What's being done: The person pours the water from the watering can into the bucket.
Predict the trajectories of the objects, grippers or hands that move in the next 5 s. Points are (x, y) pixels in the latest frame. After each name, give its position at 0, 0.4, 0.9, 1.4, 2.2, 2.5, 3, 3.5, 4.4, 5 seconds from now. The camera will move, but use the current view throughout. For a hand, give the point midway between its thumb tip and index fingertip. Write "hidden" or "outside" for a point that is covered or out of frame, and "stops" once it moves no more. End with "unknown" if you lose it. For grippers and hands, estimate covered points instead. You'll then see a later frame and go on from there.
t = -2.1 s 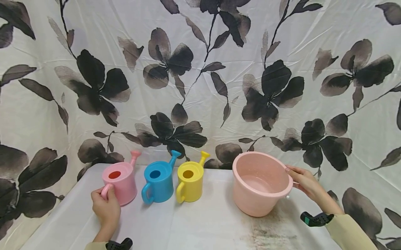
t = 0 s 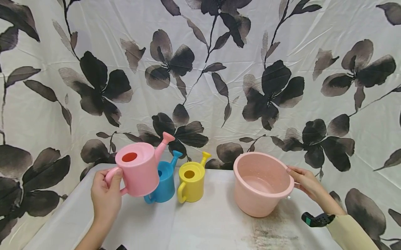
pink watering can: (139, 170) (154, 170) (176, 170) (196, 172) (214, 170) (220, 167) (226, 164) (228, 162) (232, 160) (233, 159)
left hand: (115, 169) (130, 167) (154, 165) (175, 164) (197, 158) (203, 154) (211, 150) (215, 148) (220, 145) (223, 143)

